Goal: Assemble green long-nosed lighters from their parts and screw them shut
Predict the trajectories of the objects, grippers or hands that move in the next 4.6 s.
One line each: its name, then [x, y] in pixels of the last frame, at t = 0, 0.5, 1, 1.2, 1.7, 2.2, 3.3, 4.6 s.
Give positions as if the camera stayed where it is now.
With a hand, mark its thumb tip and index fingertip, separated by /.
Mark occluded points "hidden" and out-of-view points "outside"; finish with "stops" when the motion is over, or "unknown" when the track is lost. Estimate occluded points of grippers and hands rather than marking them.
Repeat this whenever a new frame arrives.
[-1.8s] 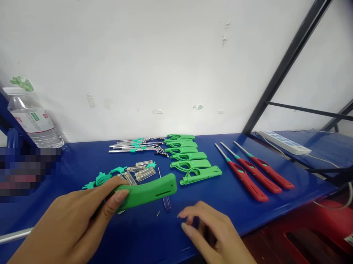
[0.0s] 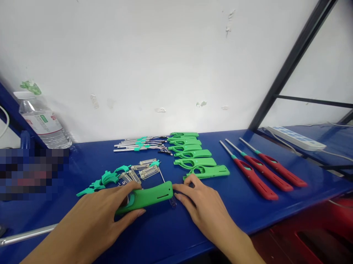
green long-nosed lighter: [136, 199] [136, 198] [136, 198] [136, 198] [147, 229] [144, 214] [146, 213] [147, 212]
left hand: [138, 204]/[140, 188] [137, 202]/[140, 185] [137, 205]/[140, 188] [138, 205]/[140, 188] [144, 240]/[152, 220] [146, 224]/[153, 199] [150, 224]/[154, 199] [152, 224]/[157, 199]
right hand: [179, 193]/[168, 188] [175, 197]/[167, 194] [176, 197]/[172, 195] [175, 198]/[173, 200] [183, 192]/[176, 196] [184, 188]/[173, 188] [177, 199]/[176, 202] [176, 197]/[178, 200]

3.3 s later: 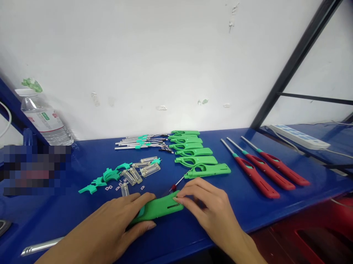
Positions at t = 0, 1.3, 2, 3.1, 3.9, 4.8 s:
green long-nosed lighter: [147, 210] [148, 209] [140, 197] [144, 211] [146, 217] [147, 217]
small screwdriver with purple handle: [174, 188] [174, 188] [174, 188] [221, 199] [207, 193] [203, 194]
left hand: [150, 221]/[155, 197] [153, 221]/[157, 196] [145, 204]/[146, 183] [145, 219]/[154, 199] [147, 221]/[158, 199] [145, 224]/[157, 200]
right hand: [178, 196]/[177, 199] [177, 195]/[179, 198] [183, 187]/[175, 182] [246, 181]/[225, 190] [234, 183]/[212, 188] [221, 189]/[202, 186]

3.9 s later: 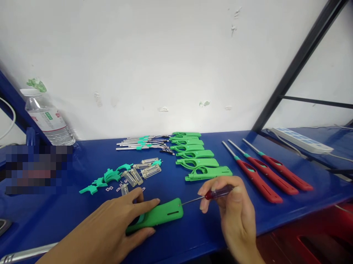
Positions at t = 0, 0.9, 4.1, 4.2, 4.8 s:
green long-nosed lighter: [147, 219] [147, 219] hidden [157, 218] [157, 217]
small screwdriver with purple handle: [210, 196] [206, 197] [194, 181] [197, 183] [194, 188]
right hand: [237, 187]/[214, 191] [224, 192]/[204, 188] [192, 183]/[189, 174] [194, 182]/[188, 173] [190, 185]/[188, 175]

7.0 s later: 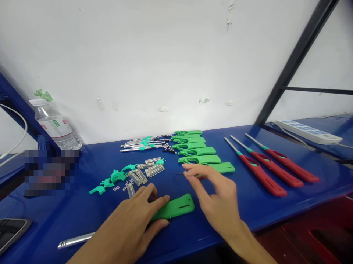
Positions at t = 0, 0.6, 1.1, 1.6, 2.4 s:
green long-nosed lighter: [163, 211] [164, 213] [141, 191] [171, 204] [179, 187]
small screwdriver with purple handle: [193, 175] [176, 187] [168, 184] stops
left hand: [161, 216]/[172, 200] [151, 221]/[164, 211] [121, 191]/[138, 184] [132, 183]/[157, 170] [183, 200]/[184, 176]
right hand: [193, 175]/[188, 177] [184, 178]/[173, 178] [178, 196]/[171, 187] [202, 217]/[170, 186] [182, 229]/[166, 212]

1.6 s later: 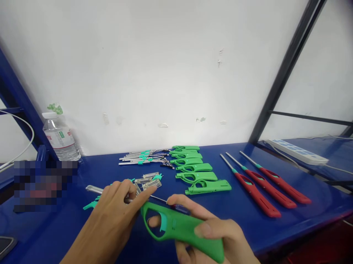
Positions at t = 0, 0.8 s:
green long-nosed lighter: [168, 222] [176, 205]
left hand: [130, 199]/[156, 186] [180, 218]/[181, 193]
right hand: [198, 235]/[168, 203] [178, 251]/[163, 231]

